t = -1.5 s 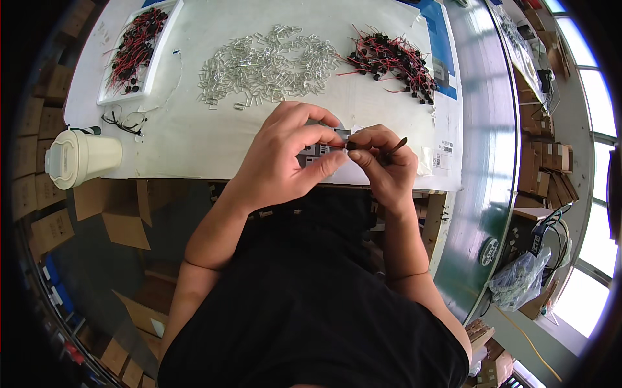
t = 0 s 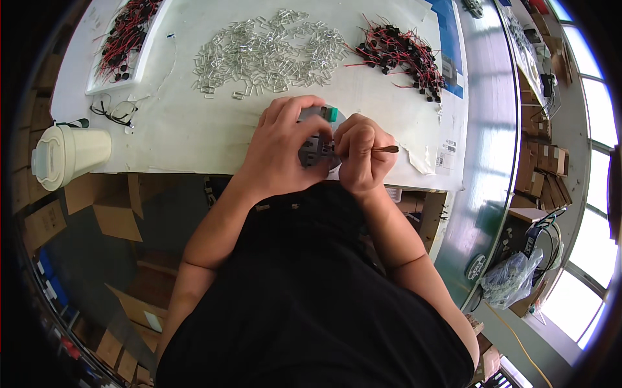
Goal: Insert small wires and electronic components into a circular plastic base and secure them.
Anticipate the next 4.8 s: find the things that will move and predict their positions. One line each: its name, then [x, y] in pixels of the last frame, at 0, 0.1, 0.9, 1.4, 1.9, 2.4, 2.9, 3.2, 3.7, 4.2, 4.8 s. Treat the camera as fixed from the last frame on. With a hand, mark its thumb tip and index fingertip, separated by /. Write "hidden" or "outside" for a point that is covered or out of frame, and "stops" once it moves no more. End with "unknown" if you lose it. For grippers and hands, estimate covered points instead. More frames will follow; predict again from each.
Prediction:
round gray plastic base: [319, 141] [321, 143] [321, 119] [330, 126] stops
thin metal hand tool: [374, 149] [379, 143] [343, 129] [329, 130] [330, 132] [332, 132] [330, 130] [330, 130] [331, 133] [329, 131] [322, 130]
black component with red wires: [329, 145] [326, 143] [298, 125] [309, 124] stops
left hand: [325, 157]/[328, 128] [326, 162]/[335, 118] [316, 161]/[303, 88] [321, 163]/[310, 95] stops
right hand: [367, 130]/[341, 141] [386, 126]/[348, 140] [345, 131]/[358, 140] [337, 133]/[355, 141] [335, 134]/[355, 141] [336, 133]/[355, 142] [337, 133]/[356, 141] [336, 133]/[357, 142] [337, 135]/[357, 142] [333, 132]/[352, 140] [334, 136]/[352, 144]

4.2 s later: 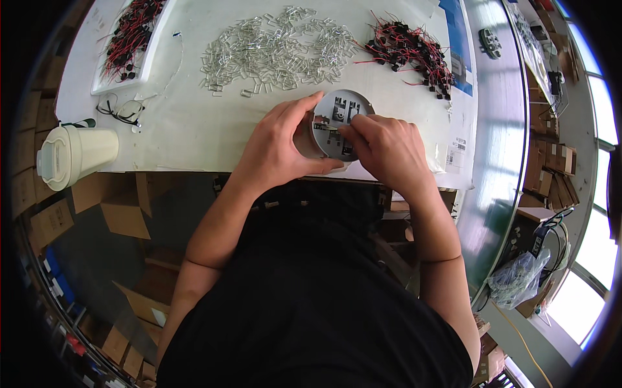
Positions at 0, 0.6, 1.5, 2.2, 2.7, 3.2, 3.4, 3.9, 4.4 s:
round gray plastic base: [342, 124] [344, 124] [341, 126] [516, 128] [514, 174] stops
round gray plastic base: [489, 43] [489, 43] [489, 43] [489, 43] [516, 89] [343, 125] [308, 132] [307, 138] [309, 139]
thin metal hand tool: [339, 129] [332, 128] [340, 128] [457, 89] [492, 82] [375, 138] [351, 102] [356, 80] [363, 63]
small green plastic block: hidden hidden hidden hidden [269, 127] [292, 126] [306, 104] stops
left hand: [334, 164]/[321, 92] [338, 165]/[320, 93] [319, 155]/[317, 95] [279, 112]/[283, 104] [273, 129]/[278, 121] [299, 156]/[298, 114] [313, 165]/[319, 108] [312, 174]/[314, 113] [315, 173]/[317, 115]
right hand: [344, 130]/[363, 138] [344, 134]/[363, 142] [346, 139]/[359, 133] [522, 132]/[519, 132] [493, 84]/[496, 85] [385, 134]/[387, 124] [346, 114]/[345, 103] [342, 83]/[349, 77] [354, 74]/[362, 72]

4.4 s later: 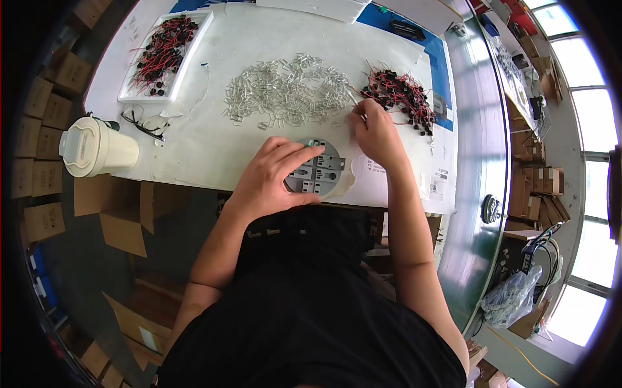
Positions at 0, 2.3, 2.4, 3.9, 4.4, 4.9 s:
round gray plastic base: [313, 169] [319, 163] [319, 162] [328, 168] stops
thin metal hand tool: [358, 107] [346, 123] [344, 123] [350, 112] [413, 116] [382, 164]
small green plastic block: [311, 144] [314, 131] [314, 131] [326, 137] [324, 146] [327, 146]
left hand: [316, 200]/[320, 149] [319, 187]/[320, 135] [320, 187]/[320, 135] [323, 143]/[324, 132] [334, 158]/[329, 132] [343, 158]/[344, 145]
right hand: [350, 116]/[357, 115] [331, 137]/[339, 141] [330, 137]/[338, 141] [342, 119]/[343, 129] [406, 124]/[408, 116] [353, 167]/[361, 151]

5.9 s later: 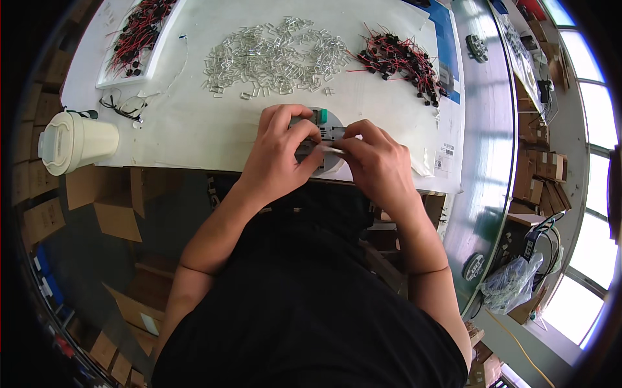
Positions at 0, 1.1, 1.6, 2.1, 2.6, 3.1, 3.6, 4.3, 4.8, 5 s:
thin metal hand tool: [337, 151] [391, 151] [367, 151] [349, 132] [326, 137] [323, 140] [314, 148] [319, 142] stops
black component with red wires: hidden [336, 156] [326, 148] [315, 140] [304, 132] stops
small green plastic block: [323, 115] [325, 121] [333, 130] [342, 139] hidden hidden hidden hidden hidden hidden
left hand: [316, 146]/[313, 140] [323, 152]/[315, 145] [329, 168]/[337, 118] [325, 165]/[312, 103] [324, 172]/[311, 103] stops
right hand: [344, 154]/[341, 146] [380, 135]/[360, 154] [363, 146]/[344, 159] [355, 131]/[363, 143] [334, 142]/[352, 150] [332, 144]/[350, 153] [326, 145]/[343, 151] [323, 146]/[342, 152] [332, 144]/[350, 151] [326, 145]/[344, 150]

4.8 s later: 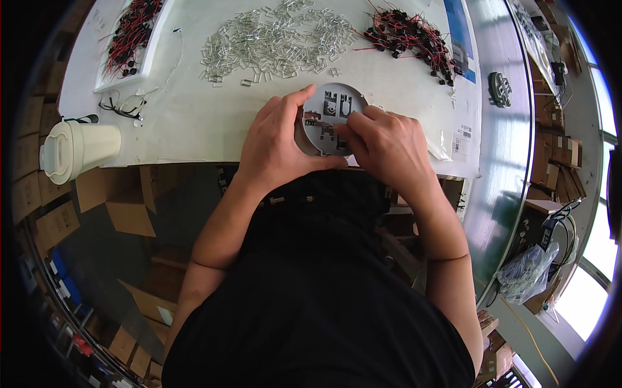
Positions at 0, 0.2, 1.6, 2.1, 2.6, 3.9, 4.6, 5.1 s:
round gray plastic base: [334, 117] [333, 117] [335, 119] [335, 119] [336, 118] [335, 120] [448, 95] [529, 149]
left hand: [339, 159]/[313, 86] [339, 159]/[313, 85] [338, 162]/[315, 88] [341, 160]/[314, 87] [338, 161]/[317, 86] [346, 163]/[315, 87] [299, 112]/[306, 96] [282, 114]/[285, 103]
right hand: [343, 127]/[362, 135] [336, 129]/[356, 133] [345, 129]/[365, 136] [343, 131]/[362, 137] [344, 129]/[364, 136] [346, 132]/[361, 136] [473, 102]/[484, 94] [515, 145]/[514, 153]

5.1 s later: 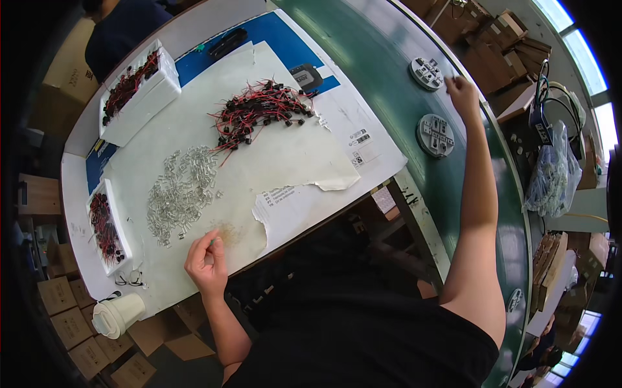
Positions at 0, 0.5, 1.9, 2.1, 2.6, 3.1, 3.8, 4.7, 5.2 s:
round gray plastic base: [435, 135] [410, 130] [239, 232] stops
thin metal hand tool: hidden [425, 146] [237, 154] [242, 145] [246, 140] [265, 142] [263, 139] [246, 184] [247, 178]
left hand: [218, 238]/[215, 230] [227, 240]/[221, 227] [259, 252]/[222, 216] stops
right hand: [442, 84]/[450, 91] [414, 165]/[418, 158] [238, 177]/[239, 170] [241, 166]/[244, 162] [250, 155]/[250, 151] [266, 150]/[270, 144] [262, 160]/[266, 156] [244, 201]/[254, 193] [241, 192]/[254, 191]

